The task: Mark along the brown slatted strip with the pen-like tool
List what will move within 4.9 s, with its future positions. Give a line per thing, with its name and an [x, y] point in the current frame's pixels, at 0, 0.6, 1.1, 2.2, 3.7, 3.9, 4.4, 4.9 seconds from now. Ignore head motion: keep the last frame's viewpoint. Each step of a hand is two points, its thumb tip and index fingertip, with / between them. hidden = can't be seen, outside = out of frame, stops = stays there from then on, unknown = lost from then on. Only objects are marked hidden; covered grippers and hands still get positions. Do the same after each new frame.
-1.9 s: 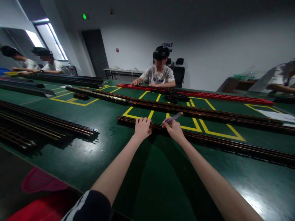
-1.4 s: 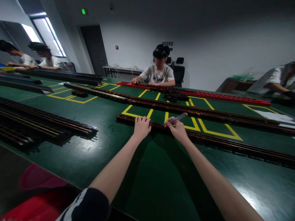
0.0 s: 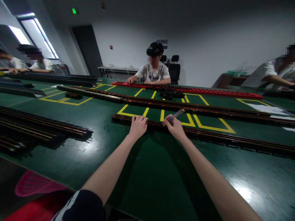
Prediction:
long brown slatted strip: [214, 138] [215, 138] [215, 138] [213, 137] [212, 137] [211, 137] [209, 137] [207, 136]
left hand: [145, 123]/[148, 121] [145, 123]/[148, 121] [145, 123]/[148, 121] [153, 127]/[153, 120] [154, 126]/[153, 122] [152, 125]/[153, 121] [149, 126]/[154, 121] [148, 126]/[153, 120]

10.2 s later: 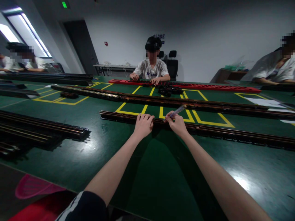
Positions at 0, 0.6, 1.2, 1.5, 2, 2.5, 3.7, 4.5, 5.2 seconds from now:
long brown slatted strip: [203, 131] [200, 130] [199, 130] [200, 130] [200, 129] [200, 129] [199, 129] stops
gray pen-like tool: [176, 113] [175, 113] [177, 112] [176, 111] [180, 111] [180, 112] [183, 117] [183, 116] [188, 114]
right hand: [165, 116]/[166, 119] [165, 116]/[165, 119] [167, 115]/[167, 118] [166, 115]/[166, 119] [170, 115]/[170, 118] [169, 116]/[170, 118] [171, 118]/[172, 121] [174, 118]/[173, 121] [178, 117]/[177, 121]

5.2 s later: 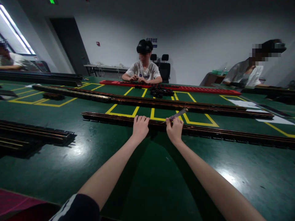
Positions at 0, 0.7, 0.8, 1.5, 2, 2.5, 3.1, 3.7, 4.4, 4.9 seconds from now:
left hand: [145, 123]/[150, 120] [152, 125]/[153, 119] [154, 125]/[153, 119] [156, 126]/[152, 120] [155, 126]/[152, 120] [154, 125]/[153, 120] [153, 125]/[153, 122] stops

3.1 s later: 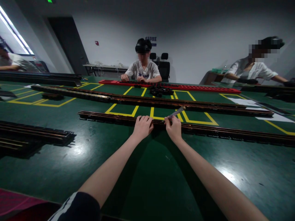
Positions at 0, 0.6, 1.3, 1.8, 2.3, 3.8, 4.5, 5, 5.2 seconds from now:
long brown slatted strip: [182, 128] [181, 127] [181, 127] [181, 127] [181, 127] [177, 127] stops
left hand: [152, 124]/[153, 121] [151, 124]/[152, 120] [151, 124]/[152, 120] [151, 123]/[152, 121] [152, 123]/[152, 121] [146, 122]/[150, 119] [146, 124]/[150, 119] [145, 123]/[150, 119] [147, 122]/[151, 118]

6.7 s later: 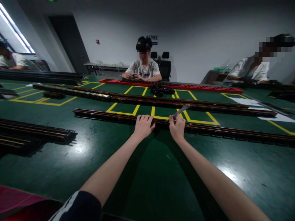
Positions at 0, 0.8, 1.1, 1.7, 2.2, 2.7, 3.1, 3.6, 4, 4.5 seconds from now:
long brown slatted strip: [177, 126] [175, 125] [174, 125] [172, 125] [171, 125] [171, 125] [171, 125] [170, 124] stops
left hand: [155, 123]/[154, 118] [153, 122]/[154, 117] [151, 123]/[154, 118] [149, 124]/[154, 118] [148, 123]/[153, 118] [157, 125]/[154, 118] [156, 124]/[154, 118] stops

